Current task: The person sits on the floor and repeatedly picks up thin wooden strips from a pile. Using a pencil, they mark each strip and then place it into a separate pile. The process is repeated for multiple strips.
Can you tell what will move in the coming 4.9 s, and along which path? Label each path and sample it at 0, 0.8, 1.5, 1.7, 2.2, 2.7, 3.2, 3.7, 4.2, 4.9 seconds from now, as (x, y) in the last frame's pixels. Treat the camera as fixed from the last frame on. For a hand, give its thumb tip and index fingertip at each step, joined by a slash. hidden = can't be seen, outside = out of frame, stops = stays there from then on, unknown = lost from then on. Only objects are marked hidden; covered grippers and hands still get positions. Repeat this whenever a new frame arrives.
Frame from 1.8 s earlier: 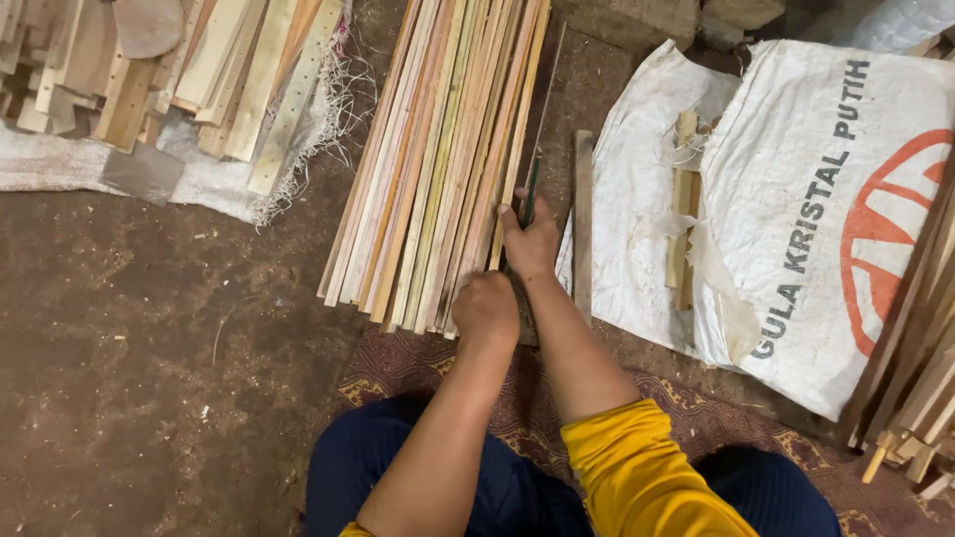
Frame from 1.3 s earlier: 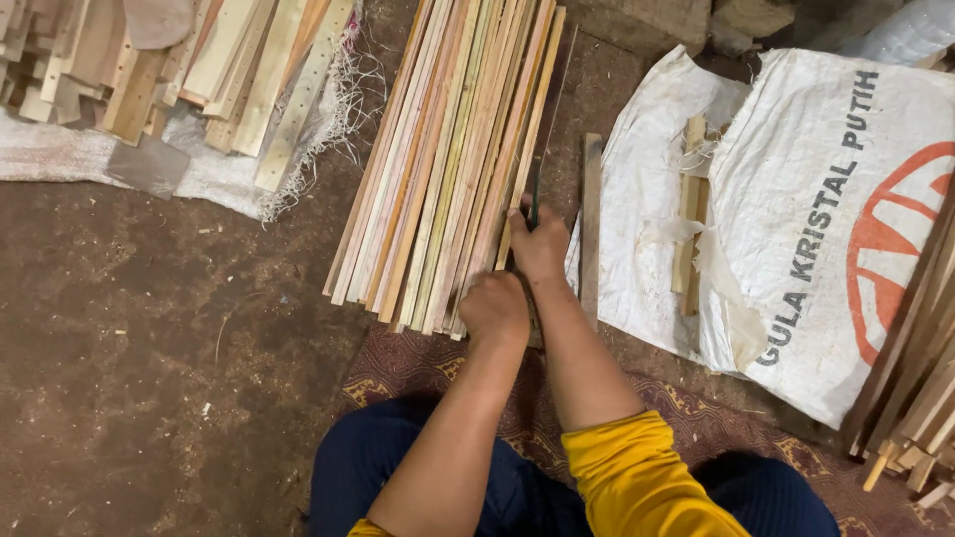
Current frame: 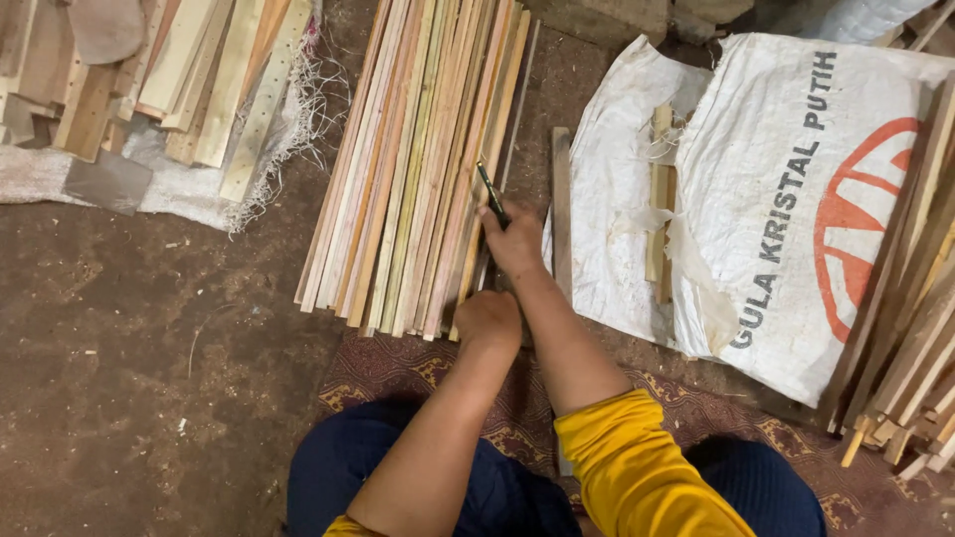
dark green pencil: (492, 197) (748, 309) (922, 436) (922, 438) (736, 445) (570, 391) (624, 409) (629, 401) (632, 399) (573, 395)
wide gray-brown wooden template slat: (563, 298) (563, 298) (563, 298) (563, 298) (563, 298) (553, 317) (615, 310) (618, 300) (621, 302) (558, 298)
thin yellowish wooden strip: (491, 170) (512, 208) stops
thin orange-pink wooden strip: hidden hidden outside outside (777, 255) (540, 270) (562, 304) (575, 307) (567, 302) (578, 305)
left hand: (493, 315)/(495, 328) (579, 353)/(566, 364) (921, 421)/outside (920, 424)/(945, 413) (729, 325)/(705, 300) (537, 333)/(519, 317) (569, 366)/(557, 355) (587, 375)/(563, 360) (574, 364)/(553, 357) (574, 257)/(559, 249)
right hand: (480, 213)/(490, 207) (730, 321)/(746, 308) (887, 427)/(925, 441) (904, 436)/(913, 444) (700, 460)/(696, 450) (559, 428)/(582, 407) (598, 426)/(623, 417) (603, 414)/(626, 412) (602, 414)/(627, 414) (557, 414)/(583, 402)

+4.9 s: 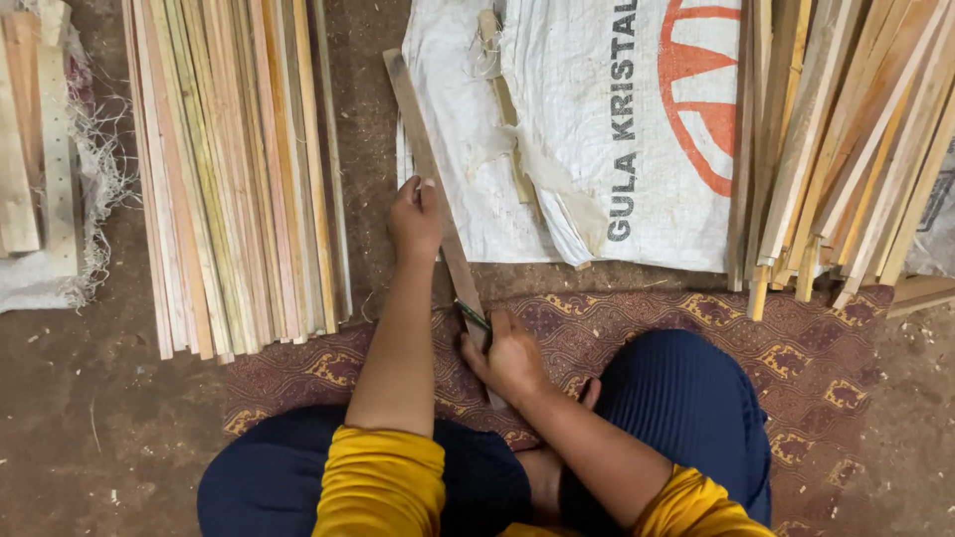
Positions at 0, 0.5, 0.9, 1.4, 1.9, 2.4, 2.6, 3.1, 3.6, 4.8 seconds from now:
dark green pencil: (476, 319) (495, 306) (516, 359) (521, 370) (520, 373) (517, 371) (517, 371) (521, 210) (478, 107) (462, 133)
right hand: (463, 343)/(489, 323) (473, 320)/(492, 317) (505, 370)/(506, 372) (505, 371)/(501, 376) (503, 373)/(499, 379) (501, 369)/(498, 375) (502, 371)/(499, 376) (506, 190)/(491, 218) (453, 99)/(455, 100) (437, 140)/(439, 140)

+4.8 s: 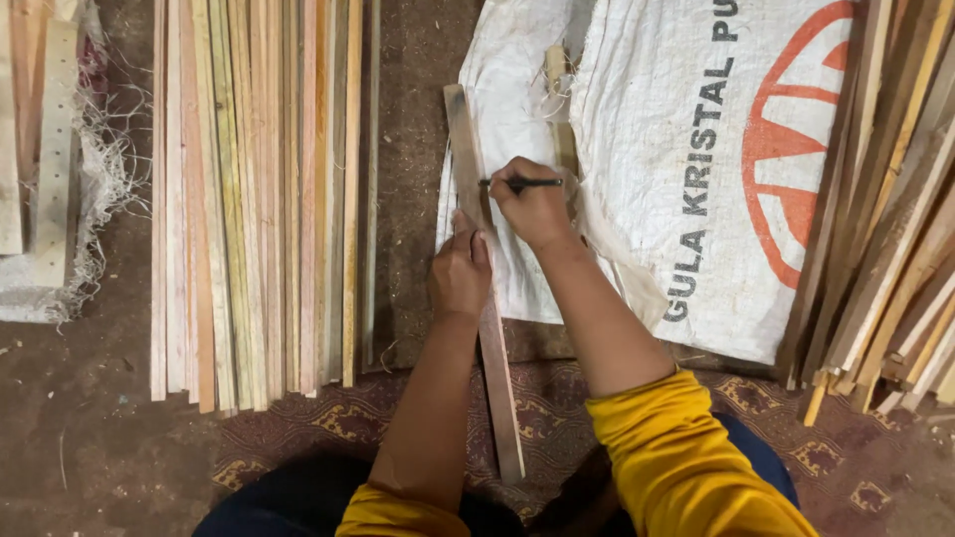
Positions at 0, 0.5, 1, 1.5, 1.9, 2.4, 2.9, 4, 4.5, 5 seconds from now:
dark green pencil: (524, 182) (543, 308) (560, 409) (575, 498) (561, 477) (532, 433) (560, 434) (330, 95) (304, 90) (304, 94)
wide gray-brown wooden template slat: (483, 285) (480, 275) (479, 269) (483, 273) (480, 275) (465, 278) stops
thin orange-pink wooden strip: (494, 285) (492, 275) (490, 268) (492, 275) (490, 276) (488, 281) (497, 304) (288, 133) (275, 118) (265, 114)
left hand: (483, 234)/(471, 224) (482, 235)/(465, 214) (479, 232)/(461, 213) (475, 233)/(457, 215) (475, 230)/(456, 212) (472, 253)/(452, 231) (511, 344)/(501, 325) (314, 310)/(283, 288) (298, 292)/(275, 273) (302, 291)/(233, 248)
right hand: (496, 186)/(496, 186) (515, 303)/(517, 299) (528, 402)/(528, 396) (548, 494)/(544, 488) (541, 492)/(536, 490) (506, 472)/(524, 455) (522, 472)/(535, 466) (283, 136)/(305, 131) (267, 131)/(291, 123) (261, 137)/(301, 117)

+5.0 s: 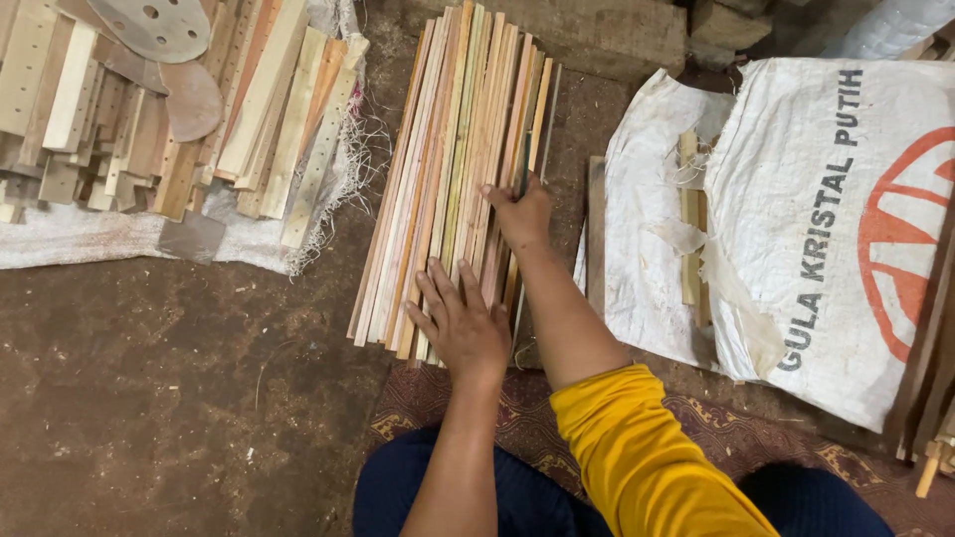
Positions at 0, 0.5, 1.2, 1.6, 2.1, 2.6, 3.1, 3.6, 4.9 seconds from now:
dark green pencil: (522, 167) (525, 177) (759, 304) outside outside (749, 481) (623, 424) (704, 457) (644, 443)
wide gray-brown wooden template slat: (594, 324) (594, 324) (594, 324) (594, 324) (594, 324) (594, 324) (605, 337) (676, 345) (590, 322)
thin pale yellow wooden strip: hidden hidden hidden outside outside (713, 317) (611, 316) (630, 337) (627, 331)
left hand: (498, 306)/(461, 263) (489, 312)/(458, 264) (628, 396)/(631, 348) (640, 416)/(638, 379) (884, 444)/(857, 408) (707, 385)/(690, 361) (610, 371)/(589, 355) (639, 392)/(615, 380) (597, 287)/(585, 277)
right hand: (486, 191)/(510, 182) (486, 193)/(512, 182) (744, 329)/(750, 312) outside (893, 477)/(890, 472) (724, 491)/(716, 494) (614, 453)/(629, 440) (680, 481)/(698, 475) (646, 459)/(647, 446)

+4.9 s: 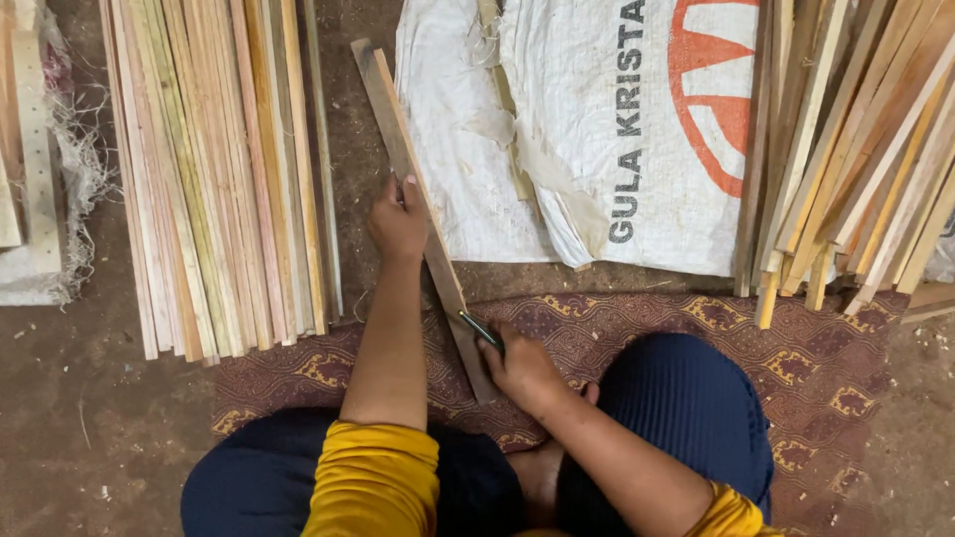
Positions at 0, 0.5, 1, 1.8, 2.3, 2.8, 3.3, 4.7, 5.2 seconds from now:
dark green pencil: (483, 333) (516, 343) (524, 348) (513, 360) (506, 355) (494, 346) (492, 348) (490, 346) (463, 360)
left hand: (410, 184)/(400, 176) (413, 185)/(396, 177) (413, 190)/(397, 177) (409, 174)/(393, 160) (412, 171)/(398, 154) (412, 172)/(401, 159) stops
right hand: (482, 348)/(492, 334) (502, 351)/(507, 341) (508, 350)/(497, 345) (498, 363)/(487, 361) (491, 366)/(483, 363) (476, 369)/(481, 357) (476, 368)/(486, 367) (482, 361)/(484, 362) (460, 390)/(469, 335)

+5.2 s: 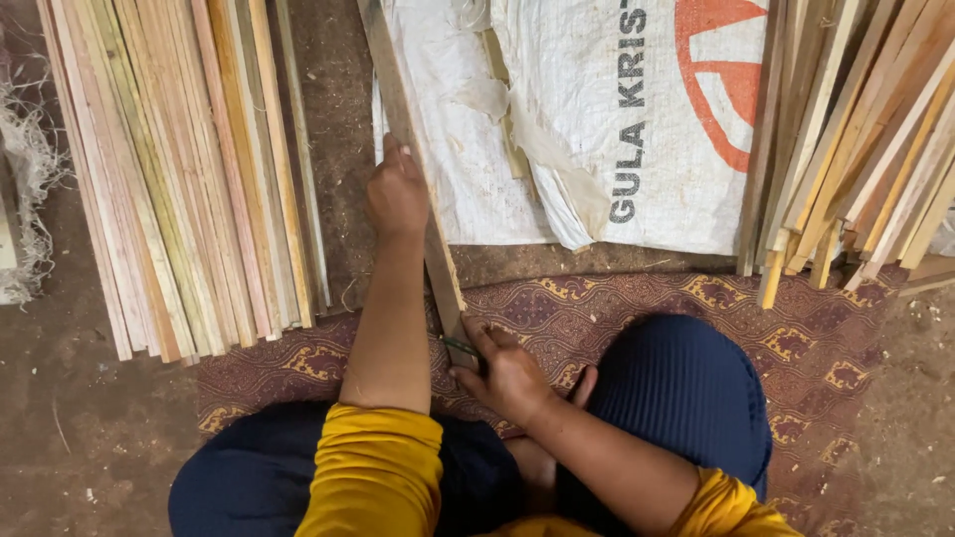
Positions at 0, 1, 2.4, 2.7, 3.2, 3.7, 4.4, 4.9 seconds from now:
dark green pencil: (461, 348) (454, 345) (457, 345) (483, 326) (474, 371) (513, 300) (428, 5) (409, 0)
wide gray-brown wooden template slat: (418, 186) (420, 196) (419, 200) (418, 200) (418, 199) (422, 204) (419, 215) (419, 212)
thin pale yellow wooden strip: (428, 191) (431, 199) (432, 201) (430, 200) (431, 199) (435, 204) stops
left hand: (408, 150)/(392, 136) (409, 130)/(401, 146) (405, 136)/(386, 108) (405, 137)/(397, 110) (410, 137)/(400, 110) (405, 137)/(396, 109) (404, 137)/(400, 122) (402, 139)/(391, 109)
right hand: (458, 379)/(466, 321) (456, 380)/(462, 312) (461, 380)/(466, 312) (472, 377)/(466, 323) (489, 390)/(466, 326) (498, 316)/(504, 314) (393, 11)/(393, 5) (379, 6)/(377, 7)

